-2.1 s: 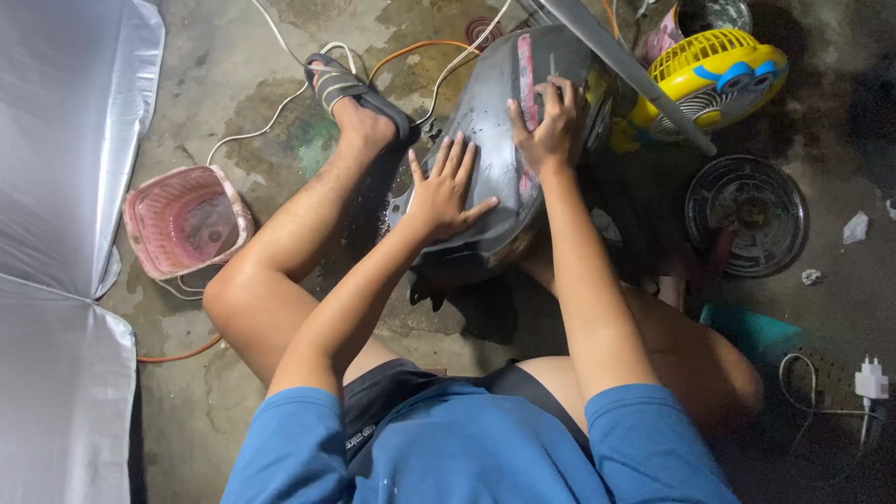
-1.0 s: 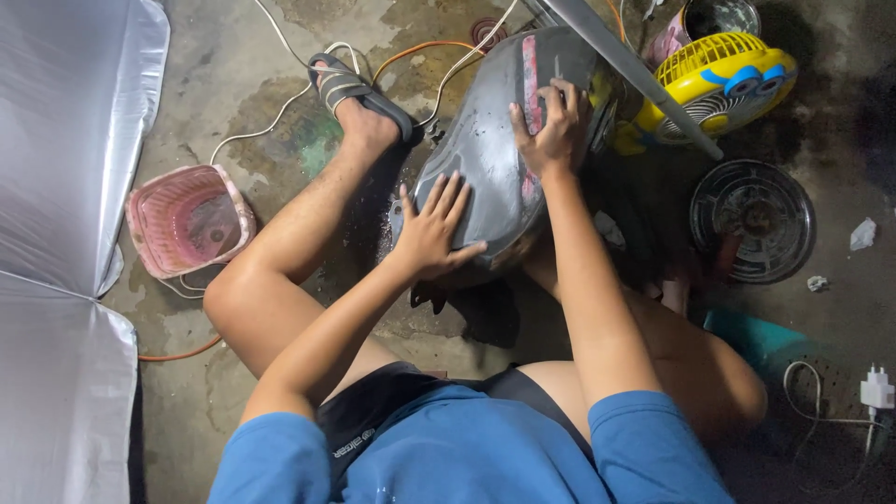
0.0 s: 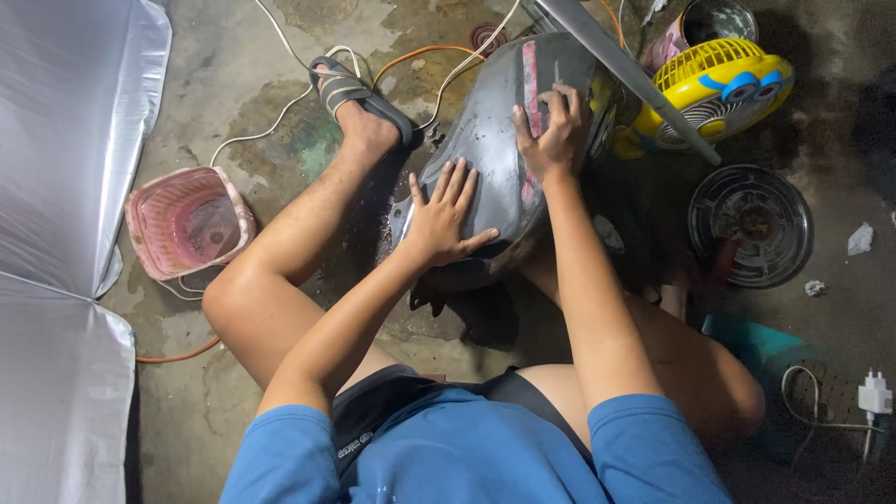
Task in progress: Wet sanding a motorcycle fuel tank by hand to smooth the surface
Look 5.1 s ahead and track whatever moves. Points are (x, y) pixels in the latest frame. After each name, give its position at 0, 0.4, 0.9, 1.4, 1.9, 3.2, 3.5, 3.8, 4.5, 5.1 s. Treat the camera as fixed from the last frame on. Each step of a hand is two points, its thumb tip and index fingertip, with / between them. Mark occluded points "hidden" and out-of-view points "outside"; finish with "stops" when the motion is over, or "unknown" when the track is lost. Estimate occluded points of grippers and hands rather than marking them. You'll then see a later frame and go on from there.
dark grey sandpaper piece: (448, 200) (448, 200) (446, 216) (462, 169) (439, 217) (438, 244) (460, 186) (451, 230) (448, 229) (421, 233)
left hand: (497, 232)/(474, 169) (498, 233)/(475, 169) (494, 253)/(474, 186) (515, 195)/(487, 135) (487, 253)/(469, 188) (483, 287)/(470, 218) (512, 217)/(490, 155) (498, 271)/(485, 203) (494, 269)/(481, 203) (469, 271)/(453, 207)

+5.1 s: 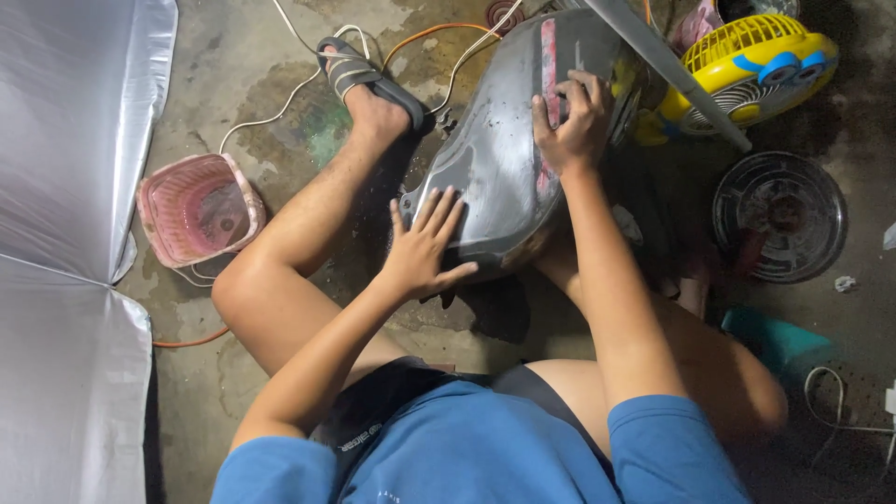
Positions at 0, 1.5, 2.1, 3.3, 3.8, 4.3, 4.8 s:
dark grey sandpaper piece: (428, 227) (450, 222) (447, 207) (468, 159) (446, 216) (446, 222) (461, 159)
left hand: (478, 267)/(462, 200) (498, 267)/(484, 196) (497, 244)/(478, 177) (519, 189)/(497, 126) (497, 254)/(480, 185) (494, 265)/(477, 194) (515, 186)/(486, 124)

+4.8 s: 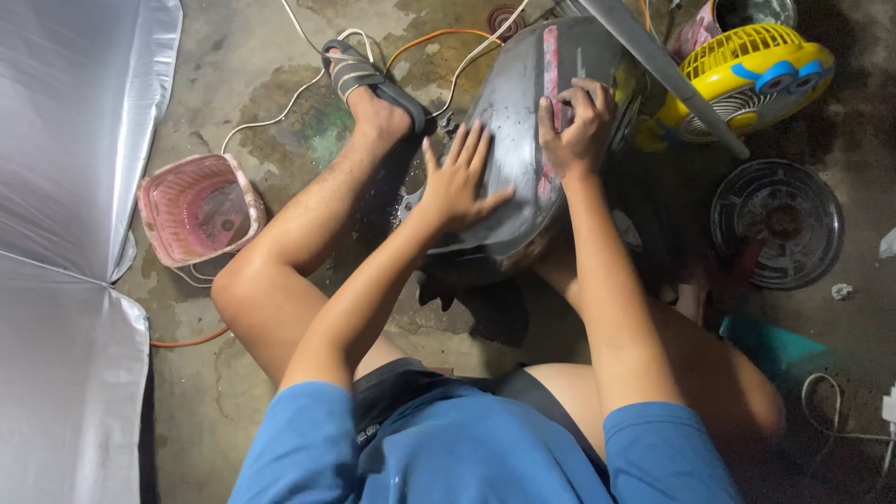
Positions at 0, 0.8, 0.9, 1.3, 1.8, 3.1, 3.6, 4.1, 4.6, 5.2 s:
dark grey sandpaper piece: (462, 162) (456, 191) (448, 209) (474, 160) (444, 210) (454, 222) (463, 198) (463, 182) (459, 202) (455, 193)
left hand: (515, 190)/(487, 129) (508, 228)/(486, 159) (498, 252)/(480, 181) (528, 193)/(502, 129) (493, 250)/(477, 182) (500, 267)/(487, 197) (511, 235)/(496, 170) (516, 219)/(493, 151) (507, 242)/(490, 173) (505, 232)/(485, 165)

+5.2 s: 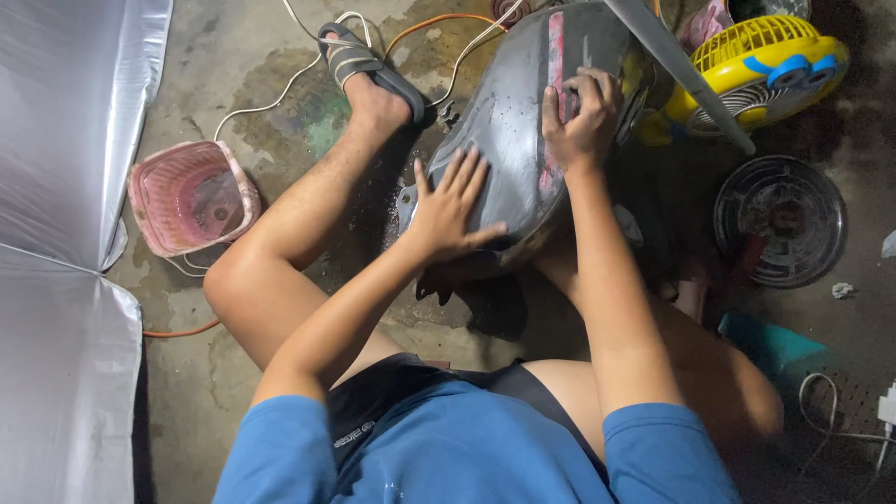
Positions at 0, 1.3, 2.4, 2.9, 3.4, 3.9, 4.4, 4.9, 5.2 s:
dark grey sandpaper piece: (455, 188) (471, 162) (444, 180) (416, 223) (459, 157) (463, 158) (449, 197) (454, 195) (467, 146)
left hand: (506, 229)/(487, 158) (525, 198)/(504, 131) (493, 223)/(476, 152) (461, 274)/(449, 197) (514, 194)/(488, 124) (519, 192)/(493, 123) (496, 240)/(481, 168) (502, 239)/(486, 165) (525, 175)/(493, 109)
right hand: (550, 86)/(562, 87) (553, 87)/(564, 91) (534, 92)/(551, 89) (535, 94)/(551, 93) (540, 88)/(556, 88) stops

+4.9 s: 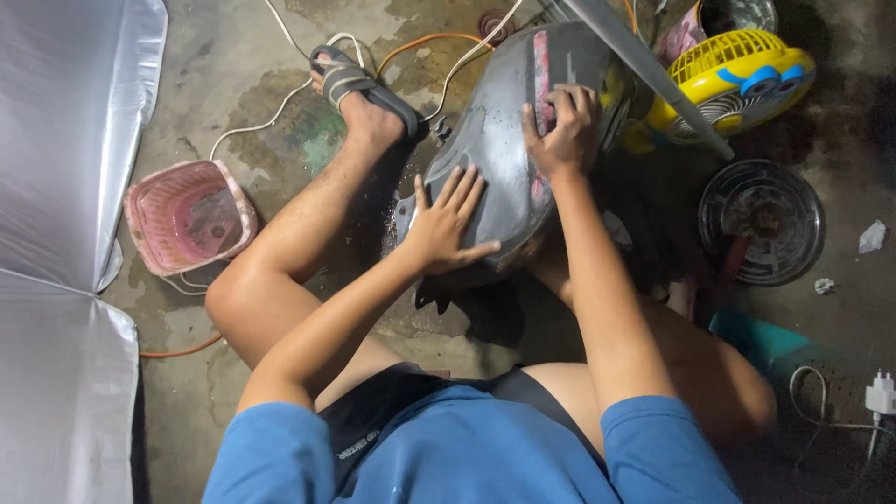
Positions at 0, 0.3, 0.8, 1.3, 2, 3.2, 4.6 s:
dark grey sandpaper piece: (452, 206) (464, 159) (462, 170) (459, 198) (472, 168) (480, 159) (468, 152)
left hand: (500, 247)/(482, 176) (520, 185)/(487, 123) (517, 204)/(492, 138) (507, 238)/(489, 170) (526, 200)/(500, 134) (534, 195)/(509, 127) (523, 177)/(493, 118)

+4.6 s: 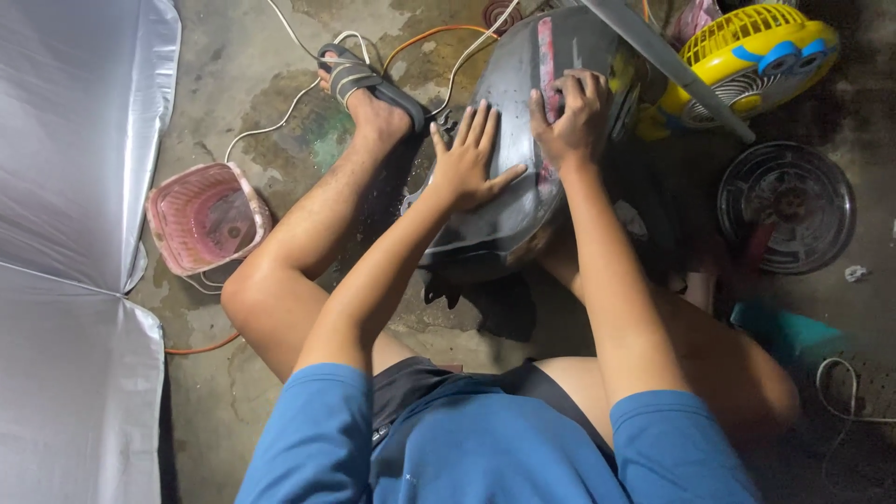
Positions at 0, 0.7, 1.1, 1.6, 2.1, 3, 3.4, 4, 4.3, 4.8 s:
dark grey sandpaper piece: (469, 144) (478, 155) (443, 210) (470, 163) (486, 148) (479, 202) (486, 160) (486, 159) (466, 225) (464, 191)
left hand: (525, 167)/(494, 108) (532, 185)/(505, 120) (489, 256)/(475, 183) (526, 198)/(498, 130) (543, 183)/(512, 114) (528, 252)/(512, 173) (542, 195)/(510, 125) (543, 197)/(512, 124) (515, 273)/(500, 198) (517, 230)/(491, 158)

